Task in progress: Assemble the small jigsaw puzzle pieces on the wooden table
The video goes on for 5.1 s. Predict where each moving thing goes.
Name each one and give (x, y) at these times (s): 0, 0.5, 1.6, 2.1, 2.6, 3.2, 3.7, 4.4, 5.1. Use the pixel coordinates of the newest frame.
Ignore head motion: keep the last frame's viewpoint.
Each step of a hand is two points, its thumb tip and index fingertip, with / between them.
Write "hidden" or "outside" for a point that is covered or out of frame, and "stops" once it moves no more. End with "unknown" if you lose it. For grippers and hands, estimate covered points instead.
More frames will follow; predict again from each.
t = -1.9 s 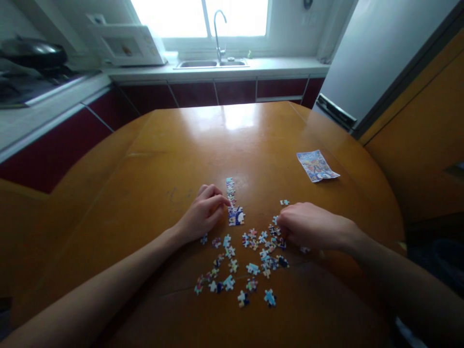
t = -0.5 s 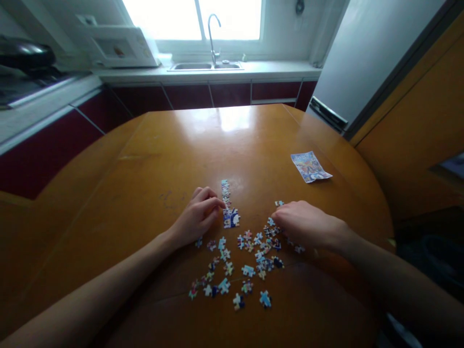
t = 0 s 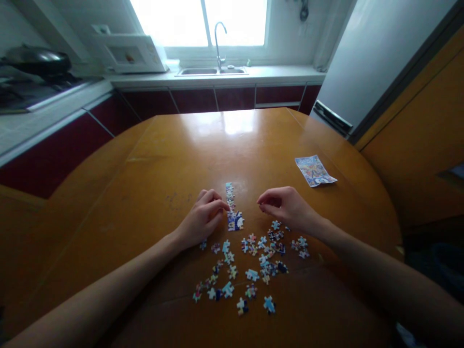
dark blue and white puzzle piece: (260, 204) (238, 219) (244, 215) (267, 192) (282, 191) (291, 200) stops
pink puzzle piece: (252, 238) (252, 238) (252, 238) (252, 238) (252, 238) (252, 238) (251, 237) (254, 207) (249, 209)
left hand: (223, 209)/(230, 212) (236, 226)/(234, 217) (225, 216)/(231, 215) (221, 207)/(226, 210) (218, 201)/(223, 207) (218, 201)/(223, 208) (219, 200)/(223, 208) (227, 211)/(230, 215) (232, 218)/(234, 210)
right hand: (261, 208)/(258, 209) (237, 223)/(242, 222) (248, 219)/(248, 217) (270, 193)/(272, 195) (286, 193)/(285, 193) (291, 198)/(291, 197) (253, 237)/(250, 242) (256, 208)/(253, 209) (249, 211)/(250, 211)

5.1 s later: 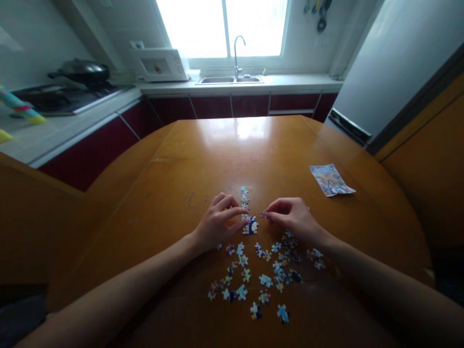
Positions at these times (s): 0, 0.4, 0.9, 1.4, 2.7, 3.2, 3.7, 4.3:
pink puzzle piece: (264, 214) (253, 227) (258, 210) (248, 211) (250, 209) stops
left hand: (248, 220)/(250, 213) (250, 231)/(250, 227) (241, 212)/(246, 212) (242, 214)/(248, 213) (237, 208)/(244, 206) (233, 203)/(240, 204) stops
right hand: (265, 215)/(265, 216) (255, 230)/(255, 231) (261, 215)/(258, 218) (254, 210)/(252, 217) (260, 206)/(252, 213) (273, 193)/(267, 198) (270, 193)/(267, 198) (269, 193)/(267, 197)

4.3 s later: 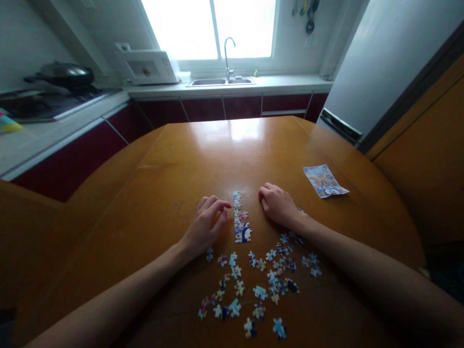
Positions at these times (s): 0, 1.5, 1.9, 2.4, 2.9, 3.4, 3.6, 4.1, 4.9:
purple multicolored puzzle piece: (224, 280) (224, 280) (224, 280) (225, 280) (244, 215) (243, 219) (242, 215) (243, 216) (243, 222)
left hand: (225, 211)/(231, 210) (226, 214)/(232, 217) (224, 213)/(231, 216) (225, 213)/(231, 216) (238, 226)/(236, 217) (238, 227)/(236, 222) (237, 227)/(236, 222) (233, 219)/(236, 215) (237, 225)/(240, 226)
right hand: (263, 197)/(261, 201) (263, 196)/(259, 198) (229, 265)/(231, 273) (230, 282)/(232, 288) (246, 213)/(250, 213) (246, 215)/(245, 219) (248, 220)/(245, 217) (249, 220)/(245, 224) (247, 221)/(245, 227)

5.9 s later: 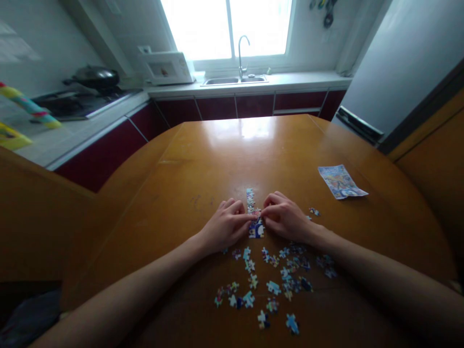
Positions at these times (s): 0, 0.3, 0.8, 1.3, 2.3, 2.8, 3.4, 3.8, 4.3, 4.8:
left hand: (251, 223)/(260, 218) (251, 222)/(261, 218) (252, 223)/(259, 221) (251, 224)/(261, 220) (249, 222)/(259, 220) (249, 224)/(258, 217) (247, 224)/(258, 218) (248, 224)/(258, 218) (240, 206)/(246, 207) (240, 206)/(245, 206)
right hand: (266, 218)/(262, 223) (267, 215)/(260, 222) (270, 206)/(264, 215) (267, 215)/(261, 224) (266, 214)/(262, 224) (273, 207)/(265, 213) (265, 215)/(259, 222) (271, 206)/(262, 212) (291, 185)/(284, 187) (290, 185)/(284, 187)

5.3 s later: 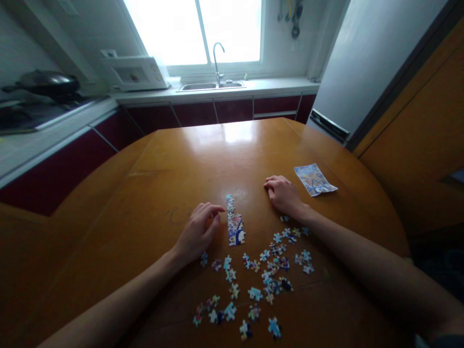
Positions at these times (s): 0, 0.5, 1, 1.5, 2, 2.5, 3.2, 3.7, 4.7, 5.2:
right hand: (268, 187)/(263, 190) (268, 187)/(263, 190) (269, 188)/(264, 190) (269, 187)/(264, 190) (269, 188)/(264, 190) (271, 186)/(265, 187) (293, 198)/(292, 198) (301, 226)/(299, 231) (300, 254)/(300, 263) (294, 221)/(289, 226)

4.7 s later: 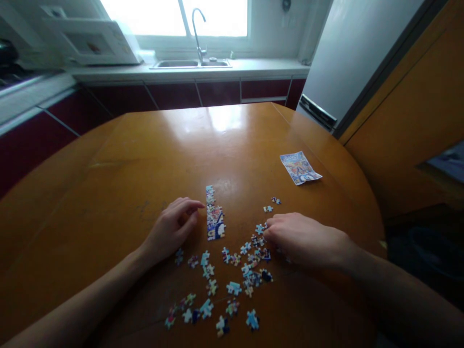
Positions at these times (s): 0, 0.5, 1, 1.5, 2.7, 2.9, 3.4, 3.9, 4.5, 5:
right hand: (281, 247)/(281, 255) (276, 213)/(271, 217) (283, 202)/(277, 206) (273, 217)/(273, 219) (279, 192)/(276, 195) (277, 194)/(274, 196) (279, 194)/(277, 197) (278, 196)/(277, 199) (277, 197)/(277, 199) (273, 198)/(273, 200)

